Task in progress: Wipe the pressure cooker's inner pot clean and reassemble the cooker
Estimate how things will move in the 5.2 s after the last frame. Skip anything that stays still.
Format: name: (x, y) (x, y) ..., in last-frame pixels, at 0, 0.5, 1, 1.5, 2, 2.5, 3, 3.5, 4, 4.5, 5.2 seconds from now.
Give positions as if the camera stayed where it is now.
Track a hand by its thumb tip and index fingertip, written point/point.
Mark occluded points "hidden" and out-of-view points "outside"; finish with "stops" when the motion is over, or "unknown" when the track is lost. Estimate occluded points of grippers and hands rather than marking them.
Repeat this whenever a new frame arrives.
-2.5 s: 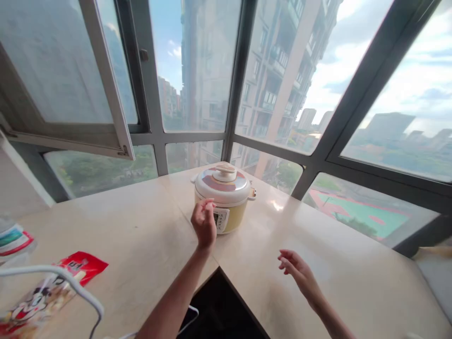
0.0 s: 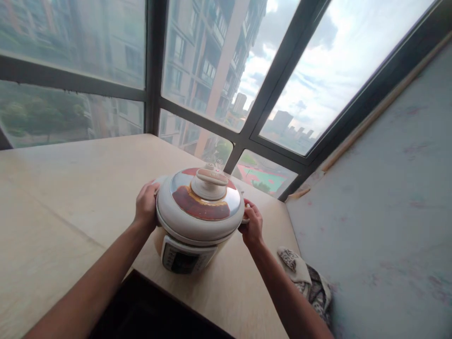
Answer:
cream and yellow pressure cooker body: (194, 243) (241, 252) (242, 254) (241, 246) (232, 252) (233, 258) (246, 256) (242, 257) stops
white and maroon cooker lid: (201, 202) (245, 216) (244, 218) (243, 219) (238, 222) (241, 221) (248, 218) (257, 217) (250, 221) stops
right hand: (243, 208)/(242, 201) (295, 225)/(282, 221) (296, 229)/(284, 220) (294, 229)/(287, 226) (291, 229)/(284, 222) (293, 229)/(283, 222) (298, 224)/(295, 222) (258, 194)/(257, 182) (248, 195)/(248, 185) (245, 201)/(247, 185) (248, 198)/(248, 186)

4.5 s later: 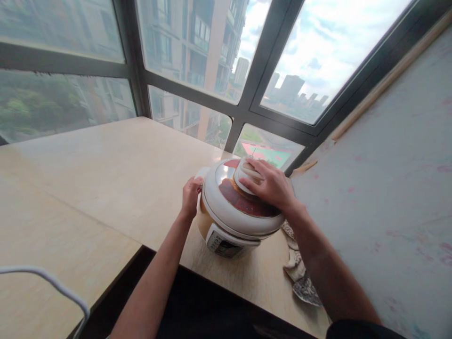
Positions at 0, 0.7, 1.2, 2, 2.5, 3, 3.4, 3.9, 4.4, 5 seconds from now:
white and maroon cooker lid: (243, 196) (244, 196) (246, 195) (246, 195) (247, 196) (246, 196) (245, 196) (244, 197) (243, 196) (255, 181)
right hand: (240, 178)/(243, 162) (243, 175)/(244, 162) (242, 174)/(244, 164) (238, 177)/(244, 172) (240, 178)/(243, 170) (239, 172)/(241, 163) (239, 168)/(247, 154) (239, 166)/(245, 163) (238, 171)/(242, 164) (254, 149)/(256, 157)

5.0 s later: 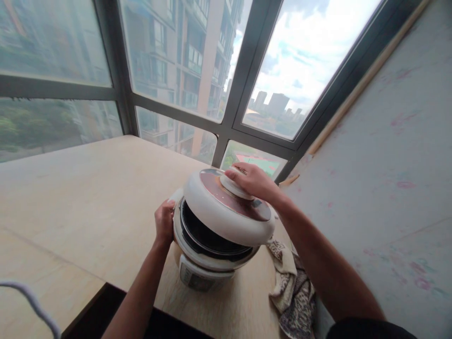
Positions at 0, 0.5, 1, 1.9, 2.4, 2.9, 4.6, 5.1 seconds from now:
cream and yellow pressure cooker body: (212, 256) (215, 241) (217, 237) (217, 234) (218, 235) hidden (179, 257) (173, 280)
white and maroon cooker lid: (229, 204) (264, 160) (260, 181) (248, 191) (249, 192) (248, 193) (258, 208) (258, 208)
black inner pot: (212, 239) (212, 239) (212, 239) (212, 239) (212, 239) (212, 239) (196, 212) (198, 209)
right hand: (226, 171)/(231, 178) (267, 138)/(265, 152) (262, 164)/(264, 164) (250, 190)/(255, 190) (248, 192)/(252, 190) (251, 196)/(253, 188) (231, 211)/(227, 206) (230, 211)/(230, 205)

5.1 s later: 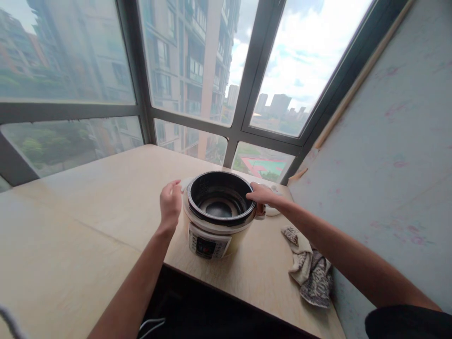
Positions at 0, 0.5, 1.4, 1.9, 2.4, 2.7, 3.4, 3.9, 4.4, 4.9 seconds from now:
black inner pot: (221, 198) (222, 197) (232, 187) (336, 186) (336, 275) (313, 277) (299, 260) (285, 247) (273, 239) (276, 246)
right hand: (248, 198)/(247, 193) (249, 197)/(247, 193) (255, 185)/(251, 177) (376, 193)/(372, 172) (372, 277)/(359, 259) (344, 276)/(338, 264) (326, 257)/(325, 253) (313, 245)/(310, 238) (301, 241)/(297, 235) (303, 247)/(300, 241)

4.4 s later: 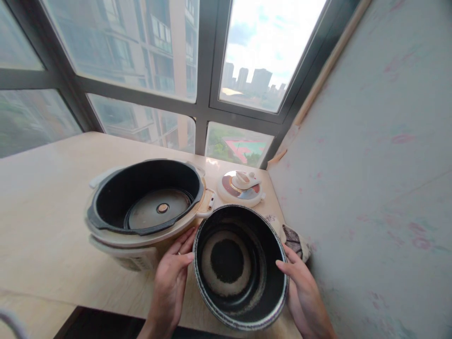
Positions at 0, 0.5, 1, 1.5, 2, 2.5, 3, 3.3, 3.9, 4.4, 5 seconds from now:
cream and gray patterned cloth: (292, 241) (292, 241) (292, 241) (292, 241) (293, 278) (318, 299) (264, 252) (242, 275) (242, 284) (242, 286) (218, 286)
left hand: (193, 249)/(194, 229) (202, 252)/(196, 235) (203, 255)/(194, 238) (206, 258)/(196, 235) (207, 259)/(202, 231) (207, 262)/(211, 234) (207, 263)/(211, 237) (207, 264)/(212, 236) (207, 263)/(211, 237) (207, 256)/(210, 236) (204, 255)/(209, 238)
right hand: (278, 256)/(275, 242) (281, 263)/(278, 249) (279, 263)/(276, 248) (295, 242)/(297, 232) (279, 241)/(276, 235) (315, 249)/(314, 239) (267, 205)/(269, 194) (239, 235)/(233, 227) (237, 250)/(232, 234) (226, 262)/(227, 242) (219, 265)/(208, 247)

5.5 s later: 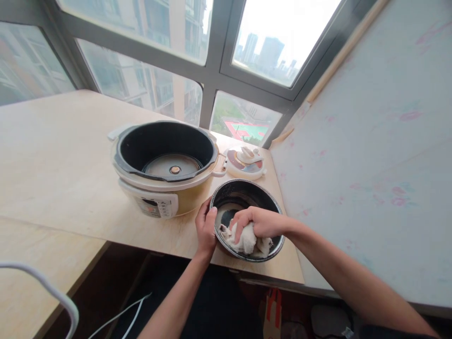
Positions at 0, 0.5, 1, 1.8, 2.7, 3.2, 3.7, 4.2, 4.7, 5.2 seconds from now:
cream and gray patterned cloth: (246, 239) (258, 215) (241, 198) (225, 201) (230, 228) (229, 219) (225, 221) (236, 242) (226, 222) (227, 204)
right hand: (257, 234)/(235, 245) (267, 219)/(272, 232) (257, 194)/(237, 193) (232, 197)/(218, 196) (215, 219)/(217, 216) (214, 216)/(215, 208) (220, 224)/(218, 211) (229, 244)/(216, 231) (220, 216)/(218, 208) (231, 202)/(225, 194)

